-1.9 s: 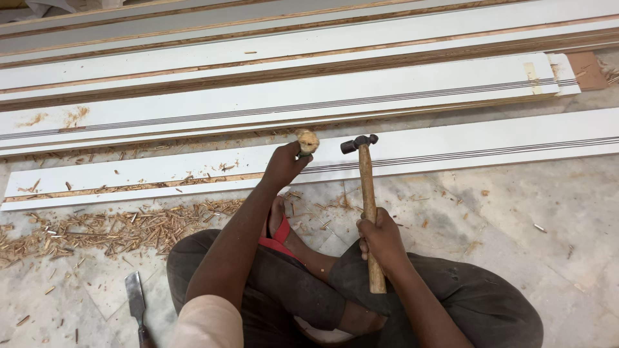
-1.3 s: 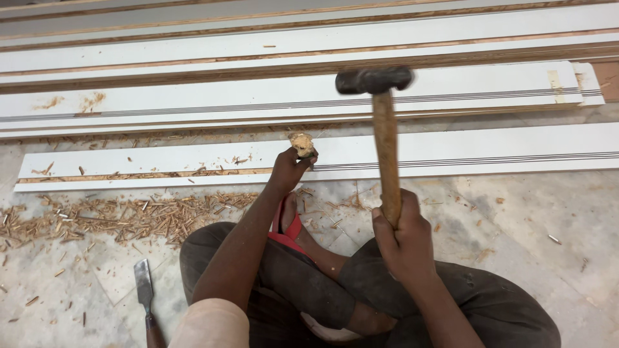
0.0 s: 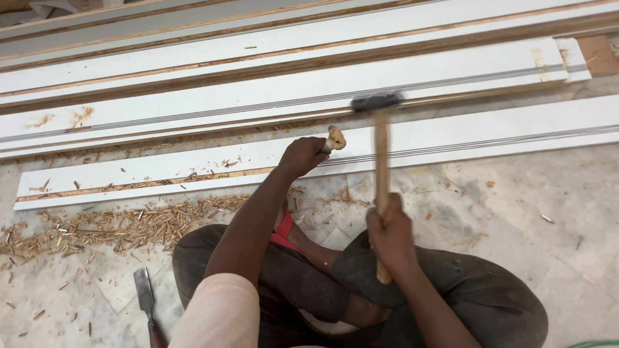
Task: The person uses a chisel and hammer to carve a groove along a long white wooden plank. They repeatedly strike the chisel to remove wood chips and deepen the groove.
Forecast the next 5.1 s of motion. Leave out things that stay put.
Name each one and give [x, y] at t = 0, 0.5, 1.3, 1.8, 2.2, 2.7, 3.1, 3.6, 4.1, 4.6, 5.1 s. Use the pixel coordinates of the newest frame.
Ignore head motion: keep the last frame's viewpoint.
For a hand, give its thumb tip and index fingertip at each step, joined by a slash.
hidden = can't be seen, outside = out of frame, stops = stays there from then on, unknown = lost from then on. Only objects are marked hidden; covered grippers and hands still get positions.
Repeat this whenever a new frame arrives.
ball-peen hammer with wooden handle: [382, 179] [372, 195] [386, 184] [402, 170] [366, 191] [347, 210] [389, 184] [379, 188] [377, 189] [372, 188] [373, 186]
chisel with green band and frayed wooden handle: [324, 150] [329, 154] [286, 149] [316, 146] [314, 150] [274, 159] [309, 138] [327, 140] stops
left hand: [327, 158]/[322, 152] [330, 161]/[327, 155] [289, 157]/[284, 151] [320, 155]/[316, 149] [317, 156]/[315, 152] [274, 166]/[274, 162] [315, 145]/[310, 140] [333, 148]/[329, 141] [335, 150]/[330, 143] [333, 149]/[330, 142] [332, 146]/[329, 139]
right hand: [370, 210]/[377, 206] [362, 218]/[369, 216] [371, 206]/[375, 203] [385, 199]/[388, 193] [356, 214]/[358, 211] [343, 231]/[346, 230] [375, 203]/[378, 202] [368, 206]/[371, 206] [365, 206]/[367, 205] stops

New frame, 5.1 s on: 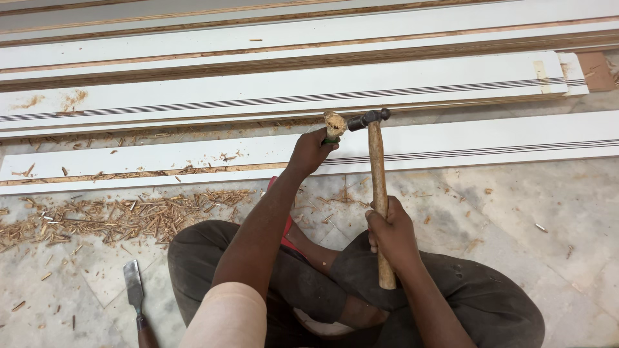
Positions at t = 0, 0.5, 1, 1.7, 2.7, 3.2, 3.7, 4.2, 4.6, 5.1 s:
ball-peen hammer with wooden handle: [379, 189] [379, 184] [397, 167] [416, 177] [473, 161] [405, 185] [378, 197] [412, 185] [402, 185] [417, 172]
chisel with green band and frayed wooden handle: [330, 139] [336, 140] [337, 139] [344, 146] [346, 149] [343, 148] [333, 149] [313, 132] [325, 139] [322, 138]
left hand: [337, 145]/[334, 138] [340, 148]/[337, 141] [342, 147]/[340, 138] [347, 155]/[344, 149] [343, 158]/[343, 151] [339, 158]/[338, 152] [331, 155]/[332, 150] [317, 140]/[313, 132] [329, 147]/[324, 140] [327, 144]/[321, 137]
right hand: [367, 211]/[371, 207] [372, 210]/[381, 203] [389, 201]/[395, 196] [402, 204]/[406, 199] [427, 195]/[432, 193] [383, 205]/[386, 206] [371, 211]/[376, 211] [394, 200]/[397, 199] [386, 201]/[389, 201] [396, 198]/[399, 191]

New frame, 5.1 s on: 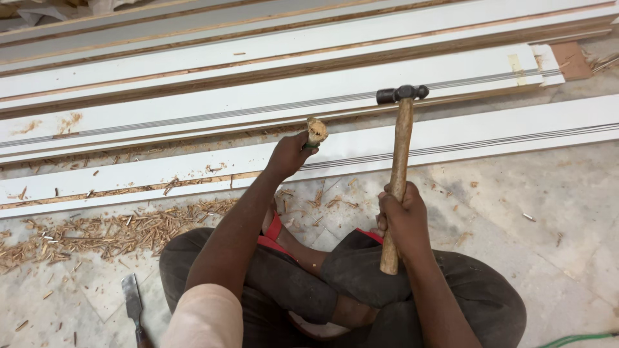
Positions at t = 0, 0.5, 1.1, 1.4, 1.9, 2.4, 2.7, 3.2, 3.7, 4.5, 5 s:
ball-peen hammer with wooden handle: [399, 169] [388, 176] [387, 134] [358, 188] [397, 169] [371, 186] [359, 197] [368, 188] [392, 173] [390, 169] [381, 183]
chisel with green band and frayed wooden handle: [310, 143] [301, 148] [296, 152] [300, 156] [318, 151] [318, 153] [319, 154] [315, 154] [313, 156] [308, 156] [296, 154]
left hand: [316, 148]/[310, 142] [308, 151]/[305, 145] [302, 156]/[304, 150] [308, 158]/[306, 153] [321, 160]/[318, 154] [320, 161]/[317, 154] [320, 161]/[318, 155] [318, 162]/[316, 155] [315, 163]/[313, 155] [309, 163]/[308, 156] [297, 162]/[294, 157]
right hand: [381, 195]/[384, 189] [374, 200]/[377, 197] [371, 198]/[379, 187] [355, 210]/[366, 203] [386, 202]/[388, 192] [364, 209]/[370, 207] [355, 215]/[362, 213] [358, 209]/[363, 209] [371, 197]/[377, 196] [369, 195]/[374, 194] [365, 202]/[369, 200]

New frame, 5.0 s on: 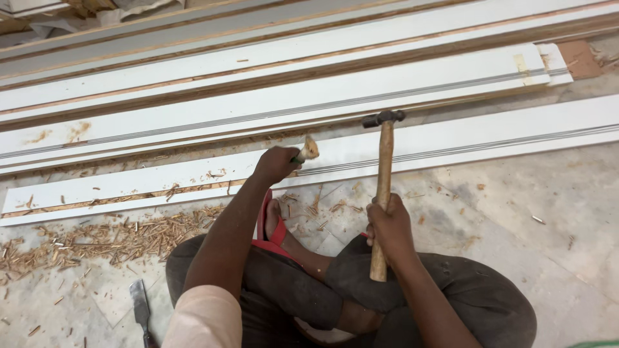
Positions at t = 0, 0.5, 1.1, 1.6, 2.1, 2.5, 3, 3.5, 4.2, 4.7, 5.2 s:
ball-peen hammer with wooden handle: [383, 186] [387, 183] [364, 206] [364, 207] [408, 181] [363, 204] [367, 193] [382, 181] [371, 190] [381, 195] [382, 199]
chisel with green band and frayed wooden handle: [299, 159] [317, 155] [318, 156] [316, 155] [320, 154] [319, 158] [315, 155] [317, 155] [296, 161] [319, 158] [321, 161]
left hand: [301, 167]/[297, 161] [321, 164]/[316, 157] [323, 164]/[320, 156] [320, 162]/[317, 156] [323, 162]/[319, 156] [322, 164]/[320, 156] [319, 163]/[317, 155] [318, 163]/[316, 157] [299, 167]/[297, 162] [317, 170]/[318, 153] [327, 167]/[326, 157]
right hand: [368, 206]/[372, 204] [373, 205]/[376, 203] [355, 226]/[361, 224] [356, 227]/[360, 226] [392, 205]/[394, 201] [355, 224]/[360, 223] [359, 216]/[364, 217] [360, 213]/[368, 212] [361, 214]/[367, 212] [369, 217]/[372, 213] [370, 219]/[376, 217]

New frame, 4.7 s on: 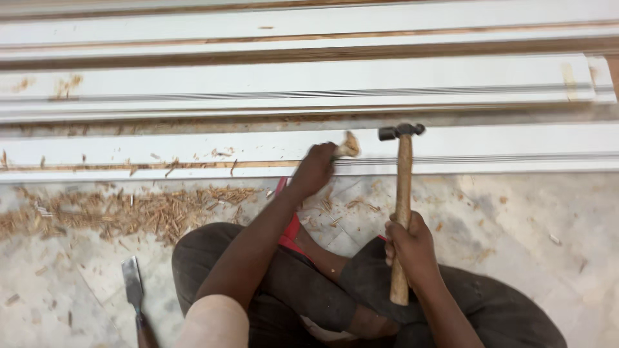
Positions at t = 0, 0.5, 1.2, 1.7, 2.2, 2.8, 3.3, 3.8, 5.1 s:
ball-peen hammer with wooden handle: [403, 203] [402, 206] [380, 205] [392, 212] [416, 197] [384, 215] [412, 233] [379, 218] [394, 226]
chisel with green band and frayed wooden handle: [335, 154] [335, 157] [336, 157] [336, 157] [337, 161] [328, 160] [336, 159] [337, 161] [352, 144]
left hand: [330, 166]/[334, 149] [341, 164]/[341, 153] [343, 162]/[341, 155] [342, 164]/[341, 155] [342, 168]/[343, 158] [334, 165]/[333, 156] [345, 163]/[342, 156] [344, 166]/[342, 158] [360, 149]/[361, 136]
right hand: [389, 225]/[391, 220] [388, 226]/[393, 224] [370, 226]/[377, 222] [379, 231]/[385, 228] [389, 225]/[396, 222] [372, 234]/[377, 234] [398, 246]/[399, 244] [371, 237]/[378, 234] [380, 238]/[383, 237]

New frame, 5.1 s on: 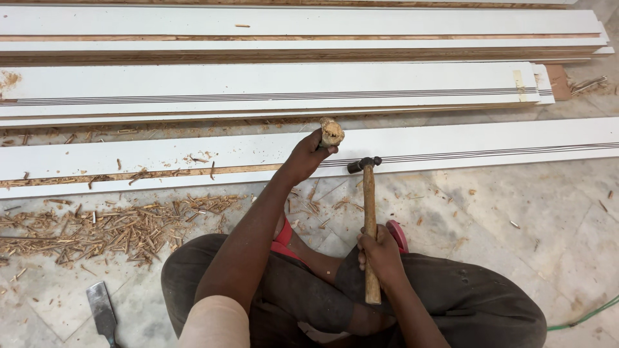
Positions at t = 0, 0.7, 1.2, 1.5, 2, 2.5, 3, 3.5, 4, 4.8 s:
ball-peen hammer with wooden handle: [370, 222] [368, 222] [367, 222] [374, 219] [383, 194] outside [565, 153] [440, 190] [388, 209] [403, 198]
chisel with green band and frayed wooden handle: [326, 144] [329, 148] [327, 144] [325, 138] [330, 145] [326, 143] [327, 144] [333, 147] [330, 150] [294, 150]
left hand: [335, 149]/[334, 136] [335, 151]/[338, 145] [335, 147]/[336, 141] [336, 145]/[334, 138] [340, 150]/[336, 140] [335, 149]/[331, 141] [332, 153]/[328, 146] [335, 157]/[332, 149] [330, 161]/[328, 152] [299, 158]/[293, 150]
right hand: [359, 236]/[361, 233] [357, 236]/[360, 235] [357, 237]/[360, 236] [362, 236]/[364, 231] [376, 222]/[382, 216] [519, 208]/[526, 194] [490, 206]/[506, 193] [401, 217]/[406, 215] [380, 222]/[387, 220] [387, 216]/[387, 214]

